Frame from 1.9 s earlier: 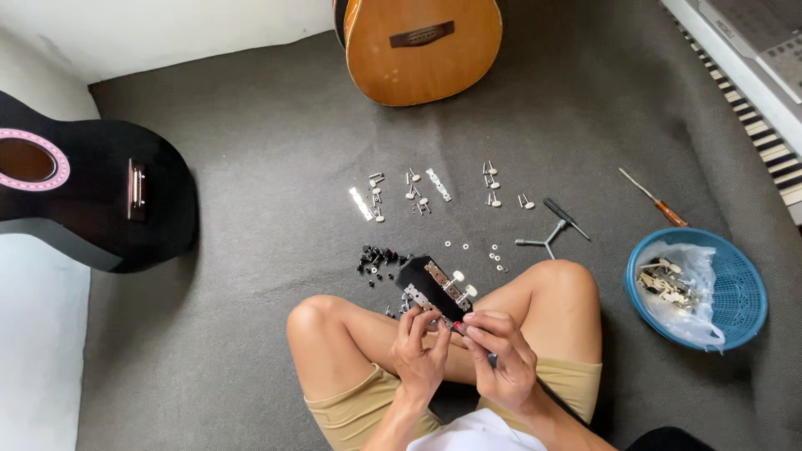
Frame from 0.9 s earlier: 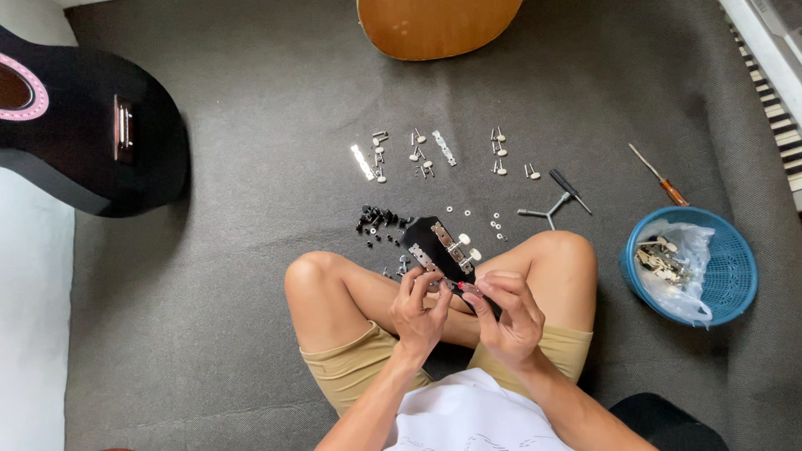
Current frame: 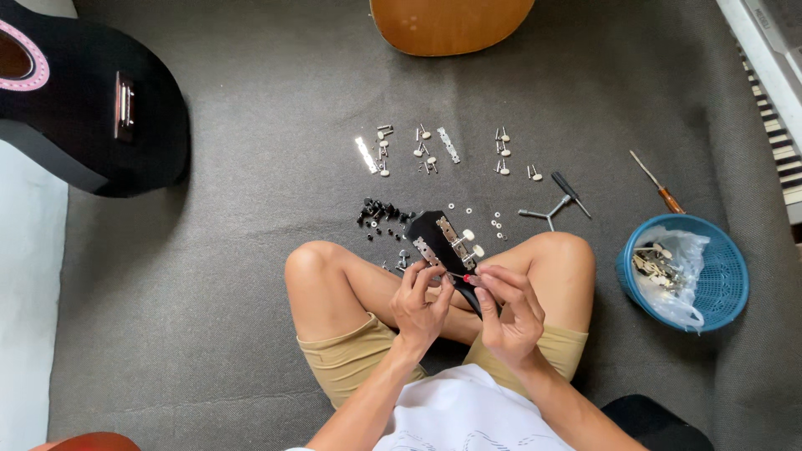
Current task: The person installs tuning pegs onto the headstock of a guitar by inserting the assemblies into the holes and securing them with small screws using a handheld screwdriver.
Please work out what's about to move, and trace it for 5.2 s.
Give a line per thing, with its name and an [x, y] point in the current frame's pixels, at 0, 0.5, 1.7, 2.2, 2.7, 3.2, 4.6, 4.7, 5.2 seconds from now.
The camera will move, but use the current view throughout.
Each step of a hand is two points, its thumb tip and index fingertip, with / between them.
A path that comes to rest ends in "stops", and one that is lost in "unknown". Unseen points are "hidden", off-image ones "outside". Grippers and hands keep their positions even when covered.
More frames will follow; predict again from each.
small red-handled screwdriver: [469, 279] [469, 285] hidden hidden hidden hidden [477, 304] [475, 304] [471, 307]
left hand: [443, 276]/[442, 275] [441, 277]/[442, 274] [389, 255]/[385, 252] [456, 185]/[453, 179] [493, 154]/[489, 151] [471, 181]/[467, 179] [455, 291]/[448, 284] stops
right hand: [475, 285]/[481, 277] [480, 292]/[482, 281] [578, 233]/[576, 225] [581, 227]/[582, 212] [574, 222]/[573, 213] [578, 220]/[579, 208] [482, 313]/[493, 308] [480, 315]/[491, 310] [478, 319]/[478, 312]

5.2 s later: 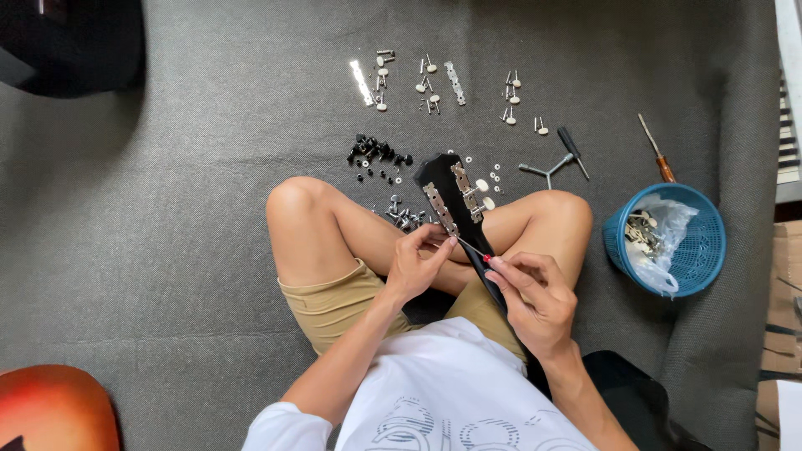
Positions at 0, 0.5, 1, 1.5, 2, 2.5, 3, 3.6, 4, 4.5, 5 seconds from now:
left hand: [454, 241]/[450, 234] [454, 241]/[449, 235] [453, 243]/[449, 238] [453, 241]/[448, 237] [452, 238]/[446, 233] [456, 239]/[460, 237] stops
right hand: [491, 271]/[494, 263] [480, 262]/[475, 245] [482, 255]/[469, 243] [482, 253]/[473, 241] [487, 253]/[478, 249] [482, 265]/[497, 252] [488, 272]/[498, 272] [504, 284]/[511, 279] [495, 280]/[508, 280] [500, 279]/[508, 277] [501, 275]/[520, 268]

